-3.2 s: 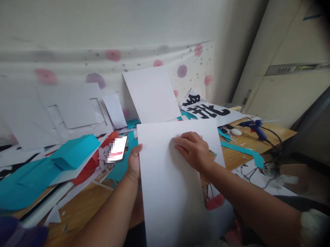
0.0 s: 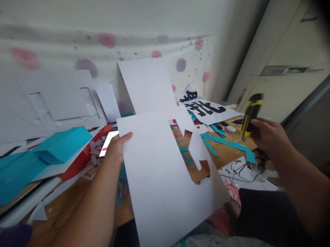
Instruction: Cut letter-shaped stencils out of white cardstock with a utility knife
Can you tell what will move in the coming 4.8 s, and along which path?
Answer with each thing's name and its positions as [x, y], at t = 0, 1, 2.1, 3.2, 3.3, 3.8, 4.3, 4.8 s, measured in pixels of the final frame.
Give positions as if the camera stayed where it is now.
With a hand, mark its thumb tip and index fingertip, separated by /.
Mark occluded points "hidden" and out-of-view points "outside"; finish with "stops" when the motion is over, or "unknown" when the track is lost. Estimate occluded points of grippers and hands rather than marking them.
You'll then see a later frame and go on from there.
white cardstock sheet with a hook-shaped cutout: [166, 165] [166, 157] [166, 158] [166, 162] [166, 161] [163, 156] [164, 157] [165, 159]
yellow and black utility knife: [251, 117] [190, 142] [185, 151] [203, 115] [200, 114] [192, 119] [190, 121] [190, 123]
left hand: [135, 134]/[133, 130] [139, 133]/[137, 127] [140, 133]/[139, 130] [140, 135]/[141, 130] stops
right hand: [251, 117]/[243, 122] [179, 141]/[180, 130] [173, 148]/[170, 137] [206, 113]/[195, 109] [197, 118]/[193, 110] [183, 114]/[184, 120] [178, 115]/[181, 122] [176, 117]/[180, 122]

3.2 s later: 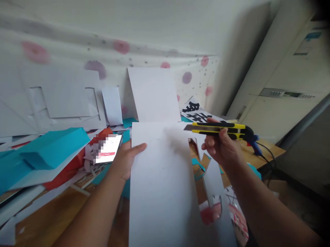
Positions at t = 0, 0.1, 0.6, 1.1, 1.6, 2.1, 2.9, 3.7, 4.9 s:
white cardstock sheet with a hook-shaped cutout: [173, 177] [173, 176] [171, 170] [172, 172] stops
yellow and black utility knife: [219, 130] [215, 128] [204, 132] [202, 134] [201, 135] [202, 135] [207, 134] [229, 126] [213, 152]
right hand: [223, 128]/[209, 122] [213, 132]/[207, 123] [195, 126]/[194, 132] [190, 127]/[191, 134] [187, 129]/[189, 134] [189, 129]/[191, 131] [193, 130]/[195, 131] [202, 130]/[200, 129] [187, 142]/[190, 141]

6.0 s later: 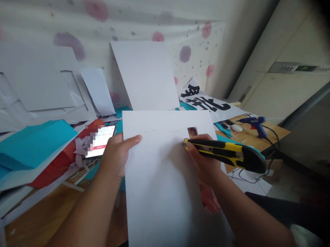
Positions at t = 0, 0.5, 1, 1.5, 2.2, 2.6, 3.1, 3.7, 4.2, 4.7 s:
yellow and black utility knife: [224, 152] [226, 158] [246, 162] [217, 139] [215, 142] [216, 143] [215, 143] [214, 141] [215, 140] [212, 143]
right hand: [189, 142]/[192, 143] [190, 148]/[192, 147] [203, 146]/[206, 145] [193, 151]/[193, 146] [190, 151]/[189, 148] [190, 151]/[190, 147] [189, 152]/[189, 148] [189, 151]/[191, 148] [191, 149]/[193, 146] [190, 151]/[189, 147]

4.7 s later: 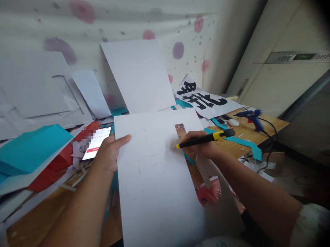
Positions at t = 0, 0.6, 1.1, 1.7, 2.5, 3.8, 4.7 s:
white cardstock sheet with a hook-shaped cutout: [164, 167] [164, 167] [164, 167] [163, 164] [163, 161] stops
yellow and black utility knife: [204, 139] [208, 137] [210, 137] [223, 132] [210, 148] [213, 151] [217, 143]
left hand: [135, 137]/[133, 130] [135, 137]/[133, 130] [135, 136]/[132, 131] [131, 134]/[129, 128] [127, 133]/[126, 129] stops
right hand: [183, 148]/[182, 145] [184, 147]/[187, 146] [187, 147]/[189, 146] [194, 136]/[191, 131] [182, 138]/[183, 135] [181, 145]/[182, 140] [187, 141]/[187, 136]

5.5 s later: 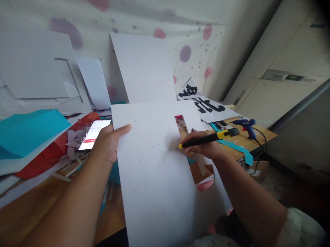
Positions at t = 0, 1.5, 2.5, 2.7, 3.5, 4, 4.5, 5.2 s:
yellow and black utility knife: [208, 139] [211, 138] [211, 132] [211, 133] [208, 150] [207, 150] [210, 153] [216, 161]
right hand: [184, 151]/[183, 145] [187, 146]/[188, 146] [188, 140]/[189, 136] [190, 132]/[190, 135] [180, 142]/[184, 140] [178, 143]/[184, 141] [179, 146]/[183, 145] [184, 160]/[188, 157]

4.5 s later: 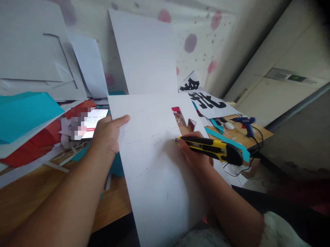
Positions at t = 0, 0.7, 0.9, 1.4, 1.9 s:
yellow and black utility knife: [211, 148] [217, 156] [220, 160] [221, 165] [260, 153]
right hand: [180, 140]/[184, 139] [184, 153]/[188, 150] [186, 158]/[190, 155] [187, 163]/[190, 160] [239, 145]/[230, 146]

